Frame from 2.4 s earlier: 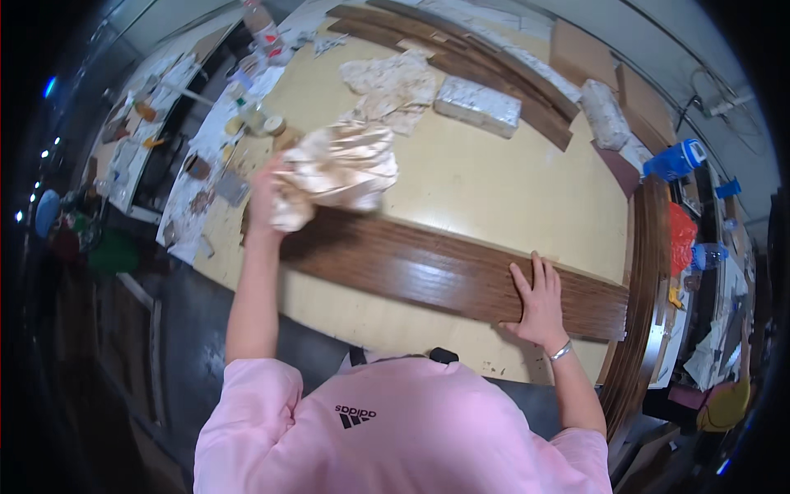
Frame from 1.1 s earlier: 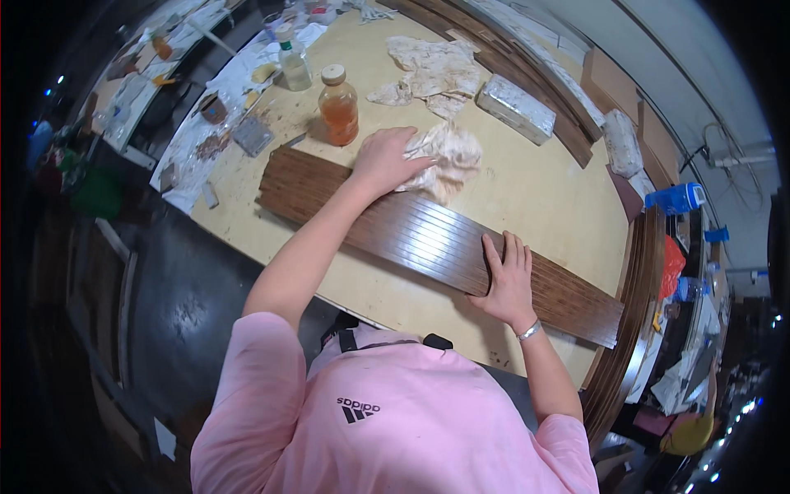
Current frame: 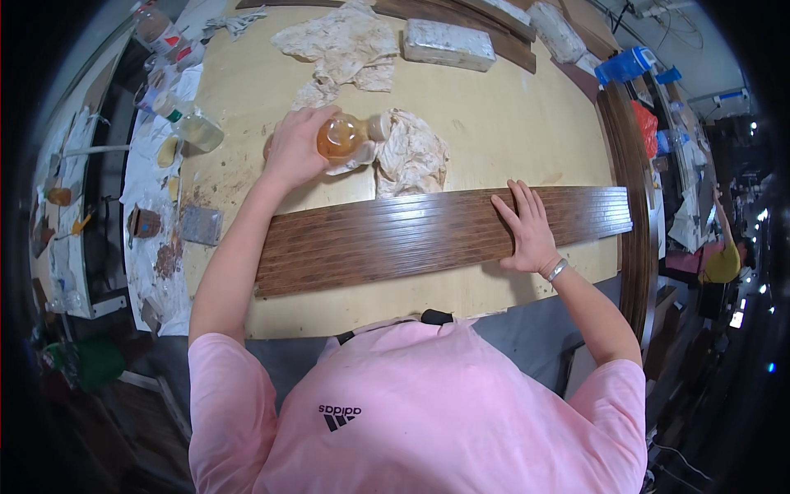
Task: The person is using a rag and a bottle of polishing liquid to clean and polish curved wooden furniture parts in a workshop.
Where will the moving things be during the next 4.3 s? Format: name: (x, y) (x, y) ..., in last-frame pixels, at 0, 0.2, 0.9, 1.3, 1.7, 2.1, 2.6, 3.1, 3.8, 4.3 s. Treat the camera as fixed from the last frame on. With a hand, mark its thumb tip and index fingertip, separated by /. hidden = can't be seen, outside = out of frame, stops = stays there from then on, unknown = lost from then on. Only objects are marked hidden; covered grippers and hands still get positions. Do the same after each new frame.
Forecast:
stained white rag: (409, 154) (409, 154) (409, 154) (409, 154) (409, 154) (413, 155) (402, 210) (415, 208) (428, 215) (358, 232)
plastic bottle of orange polish: (342, 137) (322, 144) (316, 148) (266, 104) (254, 109) stops
left hand: (330, 155)/(332, 112) (325, 149)/(344, 124) (319, 152)/(336, 128) (283, 122)/(262, 86) (276, 151)/(259, 132) (371, 160)/(371, 138) (432, 262)/(434, 252) (417, 240)/(424, 214) (411, 233)/(413, 209) (340, 261)/(338, 245)

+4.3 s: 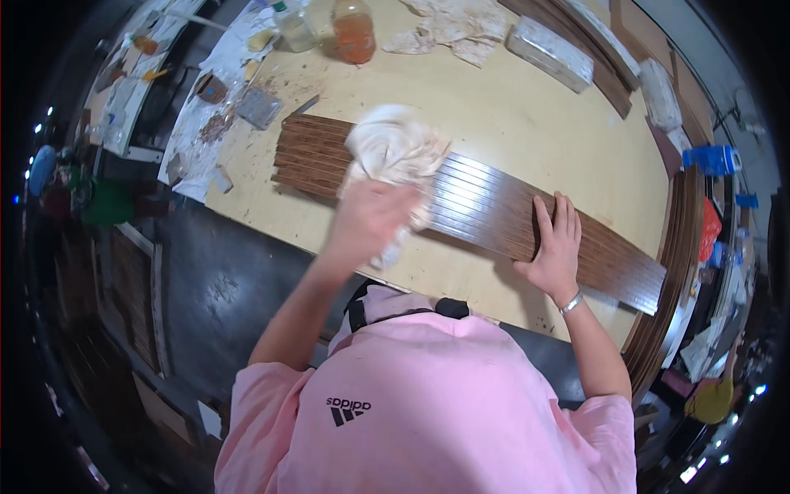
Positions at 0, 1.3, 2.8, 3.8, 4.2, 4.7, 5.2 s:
stained white rag: (393, 158) (272, 130) (248, 184) (298, 133) (300, 195) (302, 170) (272, 163)
left hand: (366, 188)/(371, 171) (294, 129)/(306, 120) (235, 172)/(243, 165) (298, 150)/(302, 135) (292, 207)/(296, 192) (291, 187)/(298, 175) (269, 189)/(273, 174)
right hand: (523, 258)/(539, 198) (507, 259)/(530, 194) (493, 255)/(508, 184) (461, 242)/(473, 171) (462, 244)/(472, 169) (460, 244)/(475, 172) (448, 243)/(475, 173)

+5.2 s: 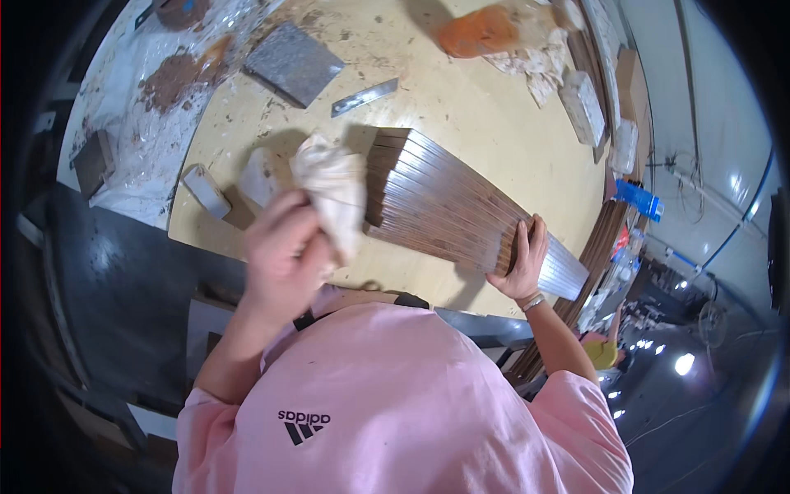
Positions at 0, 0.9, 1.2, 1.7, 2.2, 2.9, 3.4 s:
stained white rag: (326, 188) (492, 200) (541, 233) (569, 257) (576, 263) stops
left hand: (333, 238)/(351, 221) (459, 260)/(495, 226) (511, 277)/(538, 250) (552, 278)/(563, 269) (566, 273)/(572, 271) (571, 263)/(569, 263) (573, 263)/(571, 263)
right hand: (482, 271)/(521, 220) (530, 253)/(551, 226) (571, 268)/(578, 258) (584, 278)/(584, 262) (577, 267)/(582, 257) stops

